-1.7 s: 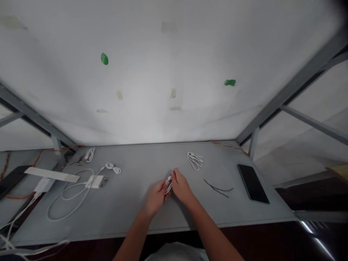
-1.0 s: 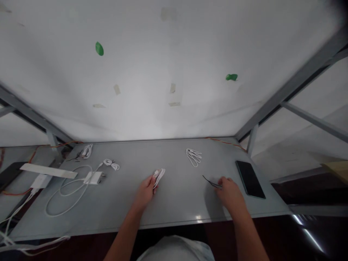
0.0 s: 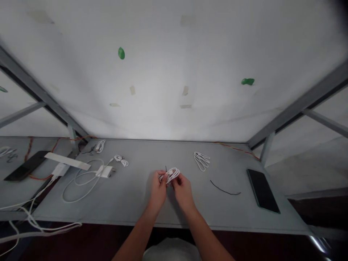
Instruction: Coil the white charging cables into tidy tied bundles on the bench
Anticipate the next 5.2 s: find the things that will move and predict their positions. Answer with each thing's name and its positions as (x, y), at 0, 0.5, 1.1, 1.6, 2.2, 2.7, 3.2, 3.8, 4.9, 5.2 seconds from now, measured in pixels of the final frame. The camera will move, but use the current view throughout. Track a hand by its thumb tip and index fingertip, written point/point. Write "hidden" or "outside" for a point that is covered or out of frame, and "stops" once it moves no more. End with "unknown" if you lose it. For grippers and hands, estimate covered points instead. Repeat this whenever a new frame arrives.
white charging cable: (171, 175) (169, 172) (169, 175) (165, 179) (168, 178) (175, 182) (172, 181) (173, 177) (169, 174) (168, 169)
left hand: (167, 172)/(166, 175) (164, 169)/(164, 173) (166, 179)/(170, 183) (168, 176)/(171, 176) (167, 178)/(171, 179) (169, 181)/(175, 184) (173, 176)/(172, 173) (169, 176)/(175, 174) (165, 178)/(172, 178) (162, 174)/(170, 171)
right hand: (170, 176)/(169, 179) (169, 182)/(167, 184) (177, 185)/(167, 182) (174, 179)/(169, 181) (174, 180)/(168, 174) (175, 180)/(174, 176) (176, 180)/(171, 182) (177, 175)/(173, 176) unknown

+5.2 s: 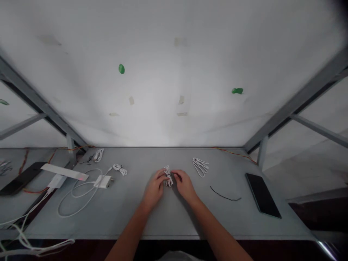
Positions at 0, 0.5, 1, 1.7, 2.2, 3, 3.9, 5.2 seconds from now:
white charging cable: (168, 176) (168, 176) (168, 176) (168, 176) (168, 176) (148, 166) (117, 172) (117, 172)
white charging cable: (200, 167) (200, 167) (200, 167) (200, 167) (200, 167) (198, 165) (177, 174) (172, 175)
left hand: (161, 182)/(170, 178) (158, 182)/(159, 172) (158, 181)/(158, 172) unknown
right hand: (174, 175)/(171, 173) (178, 180)/(177, 170) (178, 180)/(177, 171) (178, 180)/(177, 170) (179, 180)/(177, 171) (200, 164)/(199, 161) (177, 171)/(180, 168) (185, 177)/(183, 168)

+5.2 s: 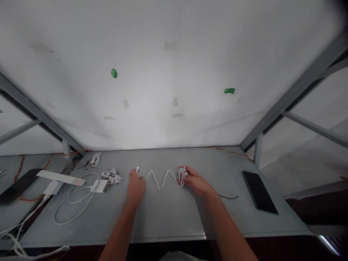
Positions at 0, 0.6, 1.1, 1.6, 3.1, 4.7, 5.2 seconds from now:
white charging cable: (169, 176) (174, 177) (176, 176) (170, 173) (169, 188) (171, 182) (169, 179)
black twist tie: (227, 197) (227, 197) (227, 197) (227, 197) (227, 197) (227, 197) (199, 184)
right hand: (183, 179)/(180, 169) (187, 171)/(188, 172) (241, 156)/(244, 157) (205, 165)/(207, 164) unknown

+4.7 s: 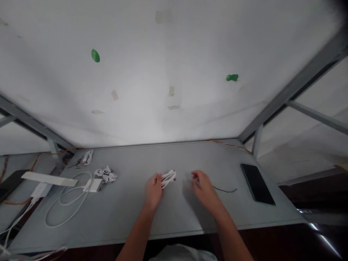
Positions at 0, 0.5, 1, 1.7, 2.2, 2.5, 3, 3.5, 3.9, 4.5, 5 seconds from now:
black twist tie: (224, 190) (199, 182) (162, 175) (159, 180) (163, 181) (165, 182) (167, 179) (170, 179) (169, 179) (168, 181) (170, 179)
left hand: (162, 171)/(165, 182) (160, 172)/(164, 177) (164, 174)/(169, 180) (158, 175)/(160, 175) (158, 185)/(165, 181) (163, 182)/(169, 175) (167, 182)/(171, 176) (167, 182)/(171, 179) (170, 184)/(171, 178) (170, 183)/(169, 180) (166, 184)/(171, 181)
right hand: (194, 180)/(192, 176) (207, 188)/(204, 190) (169, 182)/(169, 181) (171, 188)/(165, 190) (168, 181)/(162, 185) (167, 176)/(169, 178) (170, 176)/(170, 176) (174, 177)/(173, 181) (171, 176)/(174, 180) (172, 181)/(172, 184) (169, 180)/(172, 183)

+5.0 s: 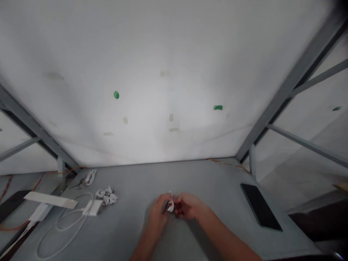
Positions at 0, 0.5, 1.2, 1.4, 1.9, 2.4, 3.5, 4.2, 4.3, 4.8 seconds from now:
white charging cable: (108, 196) (108, 196) (108, 196) (108, 196) (108, 196) (108, 196) (109, 192) (162, 183) (163, 185) (161, 198)
white charging cable: (170, 203) (108, 178) stops
black twist tie: hidden hidden hidden hidden hidden hidden hidden (162, 181) (163, 183) (161, 193)
black twist tie: (171, 200) (107, 178) stops
left hand: (167, 206)/(173, 203) (154, 199)/(156, 190) (153, 198)/(153, 188) (153, 198)/(154, 188) (153, 198)/(154, 188) (153, 198)/(153, 189) (118, 196)/(114, 190) (161, 183)/(163, 181) (163, 186)/(166, 180) (161, 186)/(161, 184)
right hand: (170, 202)/(173, 205) (180, 196)/(177, 186) (179, 196)/(177, 186) (179, 196)/(176, 185) (178, 196)/(176, 185) (179, 196)/(176, 186) (179, 195)/(176, 186) (165, 180)/(164, 184) (165, 181)/(164, 185) (163, 192)/(165, 198)

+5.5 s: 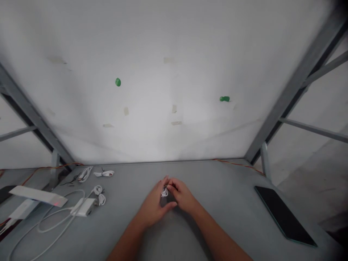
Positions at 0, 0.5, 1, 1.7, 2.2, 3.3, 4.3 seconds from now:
white charging cable: (165, 191) (147, 188) (167, 189) (198, 171) (201, 173) stops
white charging cable: (104, 173) (104, 173) (104, 173) (102, 174) (165, 179) (170, 182) (151, 191)
black twist tie: (166, 186) (165, 197) (212, 205) stops
black twist tie: (103, 173) (103, 173) (103, 173) (140, 176) (166, 178) (170, 179) (200, 212)
left hand: (173, 202)/(168, 179) (151, 177)/(149, 186) (166, 191)/(170, 185) (117, 174)/(115, 172) (164, 184)/(166, 178) (167, 184)/(167, 175) (152, 176)/(154, 183)
right hand: (167, 186)/(169, 192) (174, 197)/(176, 201) (193, 175)/(196, 185) (201, 173)/(201, 169) (169, 179)/(171, 184) (174, 180)/(176, 185) (202, 179)/(202, 181)

